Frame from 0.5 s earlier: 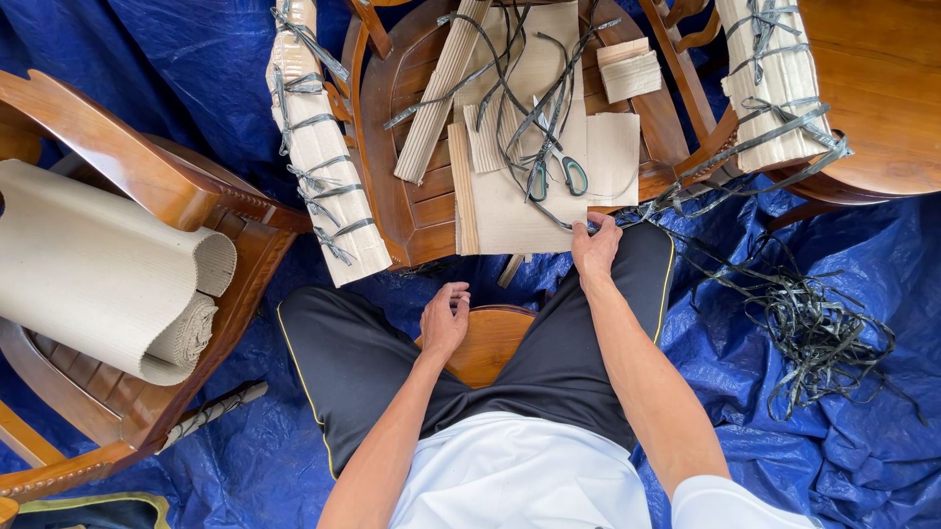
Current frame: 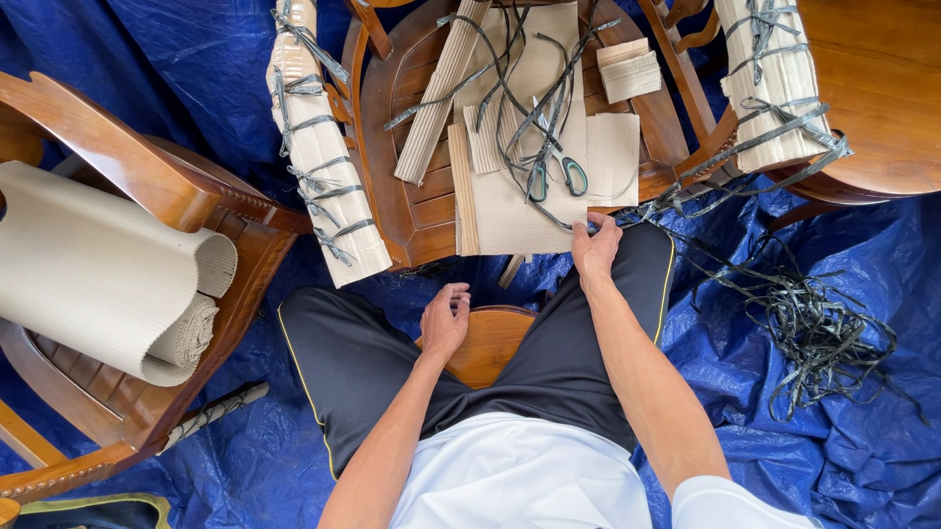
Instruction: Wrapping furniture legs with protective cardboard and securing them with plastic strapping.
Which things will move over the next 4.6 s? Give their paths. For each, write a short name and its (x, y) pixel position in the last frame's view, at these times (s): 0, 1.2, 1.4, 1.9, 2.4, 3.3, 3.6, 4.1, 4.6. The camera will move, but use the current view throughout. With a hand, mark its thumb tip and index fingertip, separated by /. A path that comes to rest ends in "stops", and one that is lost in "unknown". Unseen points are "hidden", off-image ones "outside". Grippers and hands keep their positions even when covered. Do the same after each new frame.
green-handled scissors: (551, 154) (551, 154) (551, 154) (551, 154) (551, 154) (595, 165) (631, 185) (624, 181) (630, 127)
folded corrugated cardboard strips: (441, 91) (441, 91) (441, 91) (441, 91) (441, 91) (441, 91) (448, 106) (428, 98) (461, 137)
small flat cardboard sheets: (610, 159) (610, 159) (610, 159) (610, 159) (610, 159) (610, 159) (610, 159) (610, 159) (615, 108)
left hand: (464, 298)/(466, 286) (465, 299)/(465, 287) (465, 299)/(466, 287) (465, 298)/(466, 286) (473, 239)/(461, 218) (468, 149)/(458, 151) (437, 156)/(422, 156) (455, 164)/(427, 163) (494, 199)/(467, 196)
right hand: (576, 223)/(591, 215) (576, 225)/(592, 216) (576, 224)/(591, 216) (574, 223)/(599, 205) (565, 166)/(591, 144) (587, 163)/(600, 166) (619, 176)/(640, 176) (597, 174)/(646, 169) (623, 120)/(647, 106)

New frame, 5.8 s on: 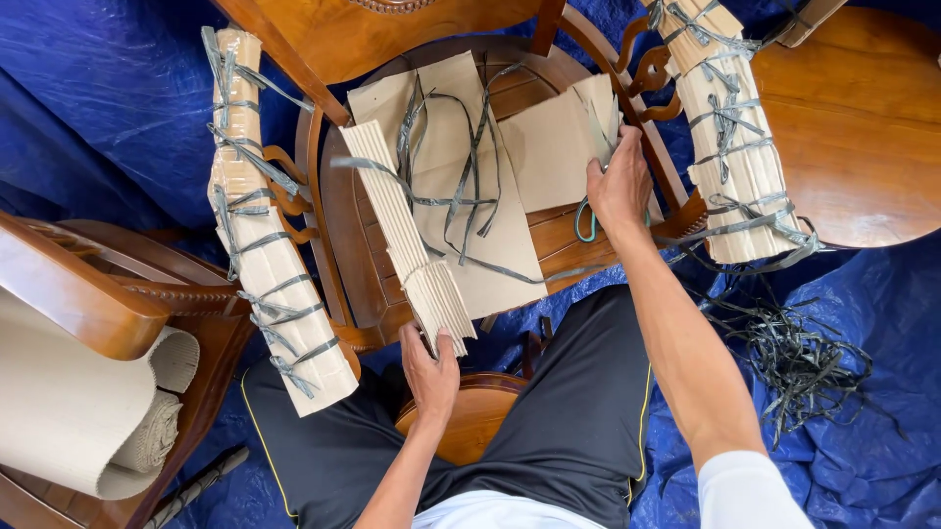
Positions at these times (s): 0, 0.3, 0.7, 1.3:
green-handled scissors: (600, 173) (646, 174) (625, 281) (498, 453)
folded corrugated cardboard strips: (406, 240) (410, 237) (429, 228) (354, 302)
small flat cardboard sheets: (559, 147) (625, 102) (591, 209) (461, 308)
left hand: (443, 330)/(429, 324) (429, 337)/(404, 310) (424, 358)/(406, 314) (401, 468)/(345, 415)
right hand: (591, 161)/(620, 136) (625, 162)/(653, 162) (601, 263)/(625, 250) (461, 424)/(464, 390)

